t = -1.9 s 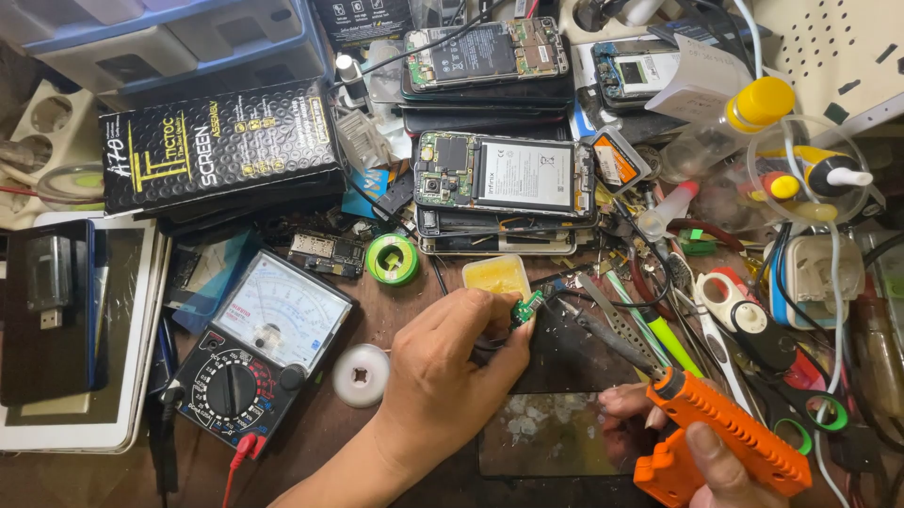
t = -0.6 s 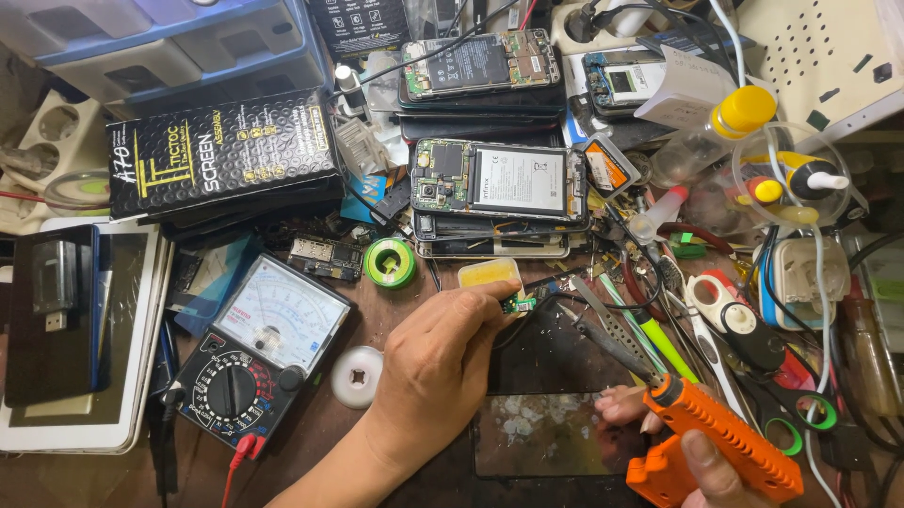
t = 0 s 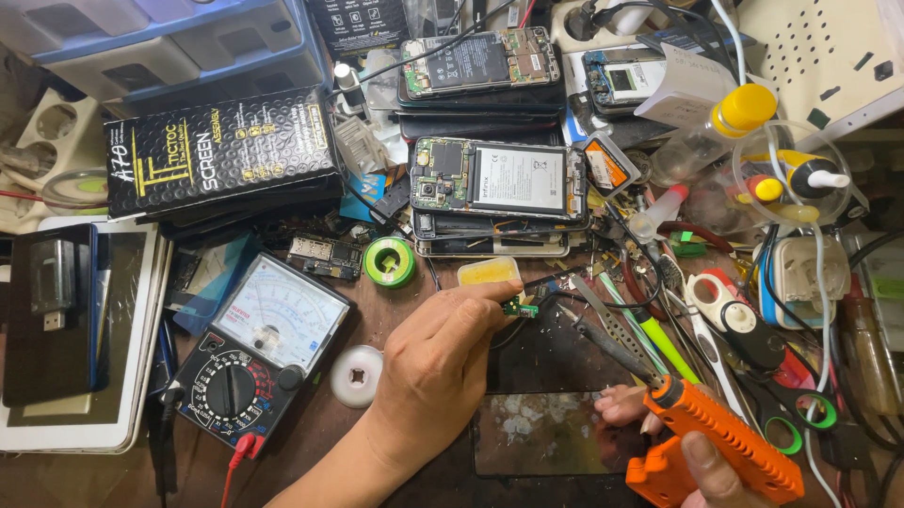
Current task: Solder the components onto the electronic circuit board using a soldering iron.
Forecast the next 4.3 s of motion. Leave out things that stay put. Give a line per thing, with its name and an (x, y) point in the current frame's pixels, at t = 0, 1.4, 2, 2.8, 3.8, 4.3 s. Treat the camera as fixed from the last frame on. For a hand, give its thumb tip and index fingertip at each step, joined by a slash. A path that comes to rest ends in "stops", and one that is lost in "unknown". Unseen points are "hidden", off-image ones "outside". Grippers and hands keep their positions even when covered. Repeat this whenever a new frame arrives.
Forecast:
small green circuit board: (521, 306) (529, 310) (539, 325) (542, 369) (541, 346) (539, 339)
orange soldering gun: (703, 421) (686, 421) (728, 394) (737, 442) (725, 420) (721, 419)
left hand: (491, 310)/(497, 325) (522, 325)/(515, 315) (531, 338)/(517, 343) (536, 380)/(525, 372) (523, 354)/(512, 365) (515, 349)/(526, 351)
right hand: (700, 437)/(649, 431) (667, 427)/(634, 429) (736, 407)/(684, 422) (716, 431)/(714, 410) (717, 422)/(687, 401) (711, 418)/(679, 392)

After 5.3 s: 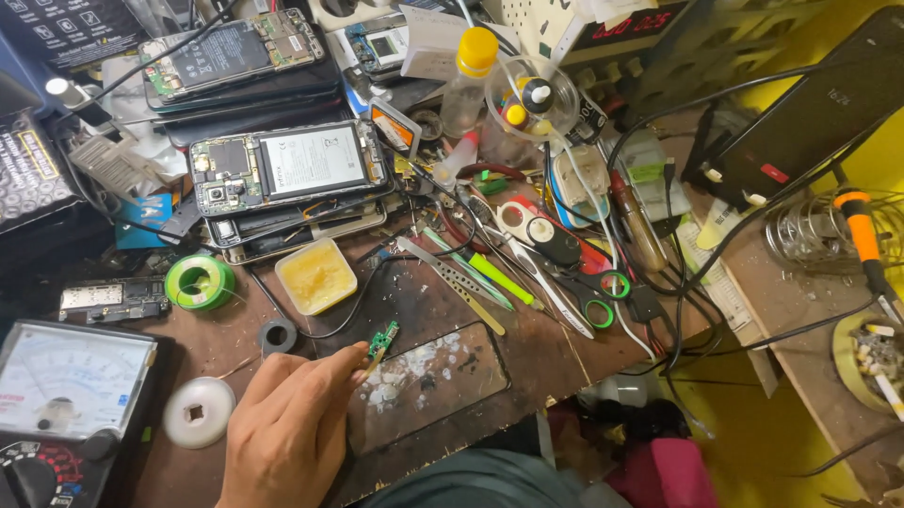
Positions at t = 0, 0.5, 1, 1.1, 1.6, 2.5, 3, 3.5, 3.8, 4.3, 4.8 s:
small green circuit board: (383, 340) (388, 348) (386, 349) (382, 351) (375, 348) (369, 352) (371, 352) (370, 355) (371, 355) (372, 355) (379, 348)
perforated metal tweezers: (446, 272) (446, 272) (446, 272) (446, 272) (448, 279) (480, 252) (433, 244) (391, 254) (379, 262) (377, 263) (467, 280)
left hand: (354, 375)/(358, 350) (360, 377)/(366, 355) (364, 372)/(372, 357) (359, 376)/(367, 362) (354, 378)/(370, 367) (356, 381)/(371, 378) (360, 378)/(365, 373) (356, 380)/(368, 379) (353, 381)/(368, 382) (355, 380)/(369, 378) (359, 375)/(366, 347)

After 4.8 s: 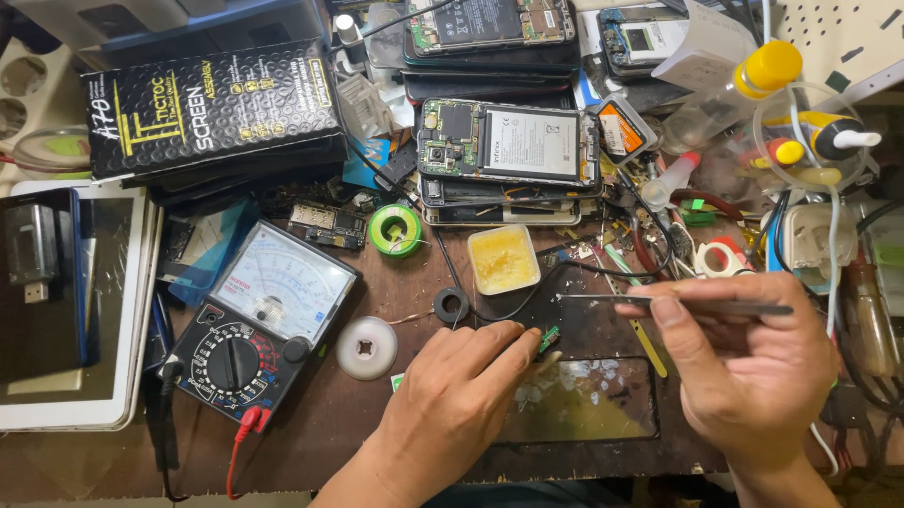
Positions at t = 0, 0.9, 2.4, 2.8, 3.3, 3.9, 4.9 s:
perforated metal tweezers: (675, 302) (626, 368) (617, 383) (622, 385) (613, 393) (605, 395) (600, 393)
left hand: (521, 358)/(534, 333) (522, 358)/(535, 347) (520, 360)/(532, 351) (516, 357)/(534, 351) (528, 371)/(535, 359) (529, 368)/(536, 362) (536, 378)/(535, 361)
right hand: (657, 298)/(685, 295) (628, 388)/(641, 385) (626, 419)/(632, 415) (628, 418)/(640, 415) (611, 411)/(631, 420) (608, 414)/(623, 420) (605, 422)/(614, 427)

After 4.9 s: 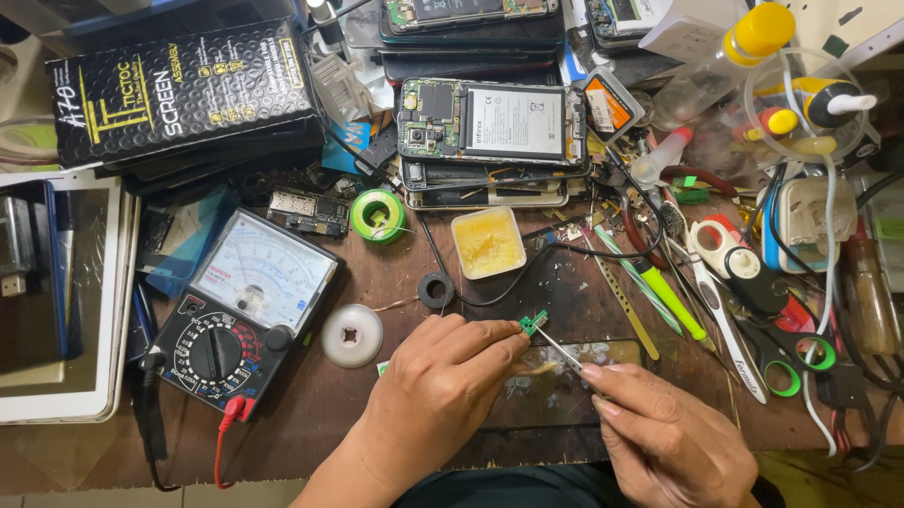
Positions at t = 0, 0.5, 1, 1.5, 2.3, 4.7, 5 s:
perforated metal tweezers: (583, 371) (576, 369) (571, 366) (572, 365) (572, 367) (652, 322) (652, 322)
left hand: (526, 360)/(524, 343) (527, 360)/(526, 346) (525, 361)/(523, 346) (527, 361)/(525, 346) (527, 363)/(526, 346) (491, 351)/(495, 346) (504, 348)/(511, 348)
right hand: (596, 404)/(604, 408) (598, 422)/(596, 416) (598, 433)/(592, 424) stops

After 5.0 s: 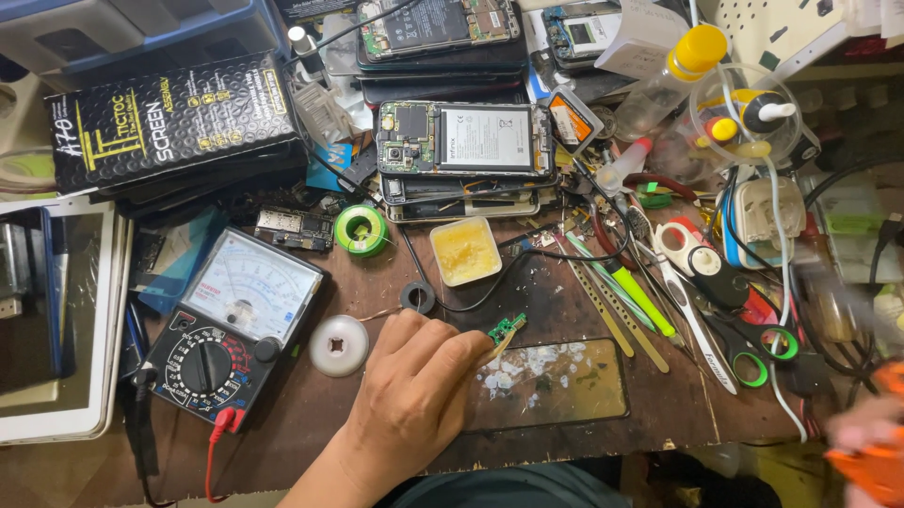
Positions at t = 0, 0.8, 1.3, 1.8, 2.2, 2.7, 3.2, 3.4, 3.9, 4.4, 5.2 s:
orange soldering gun: hidden (696, 392) (677, 416) (674, 427) (668, 429) (666, 428) (663, 427) (662, 426) (661, 427) (659, 429) (661, 439)
left hand: (476, 348)/(484, 349) (481, 338)/(482, 338) (489, 334)/(483, 342) stops

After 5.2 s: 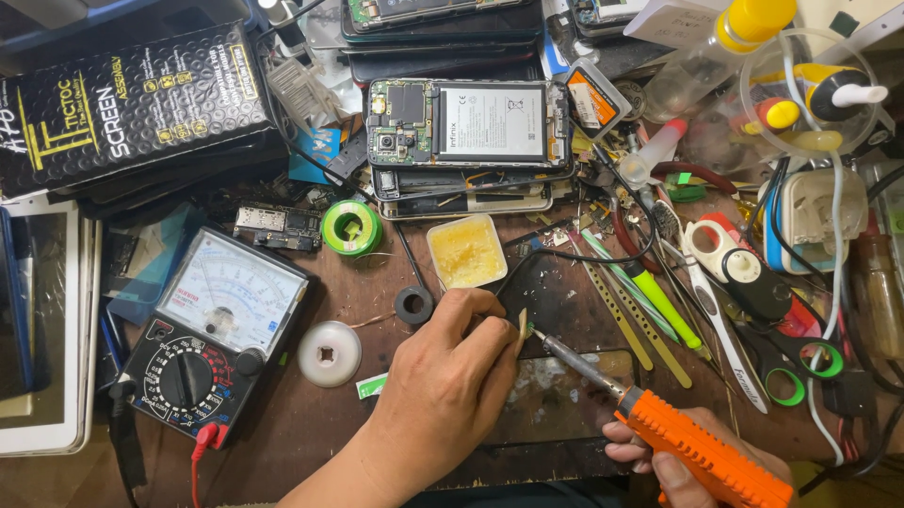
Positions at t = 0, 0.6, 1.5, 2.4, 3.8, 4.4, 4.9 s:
orange soldering gun: (684, 439) (675, 448) (661, 449) (661, 449) (652, 451) stops
left hand: (510, 339)/(504, 347) (511, 339)/(505, 346) (510, 350)/(500, 351) (492, 348)/(500, 360) stops
right hand: (657, 450)/(613, 430) (645, 456)/(613, 424) (653, 456)/(623, 431) (658, 458)/(633, 424) (639, 449)/(616, 436) stops

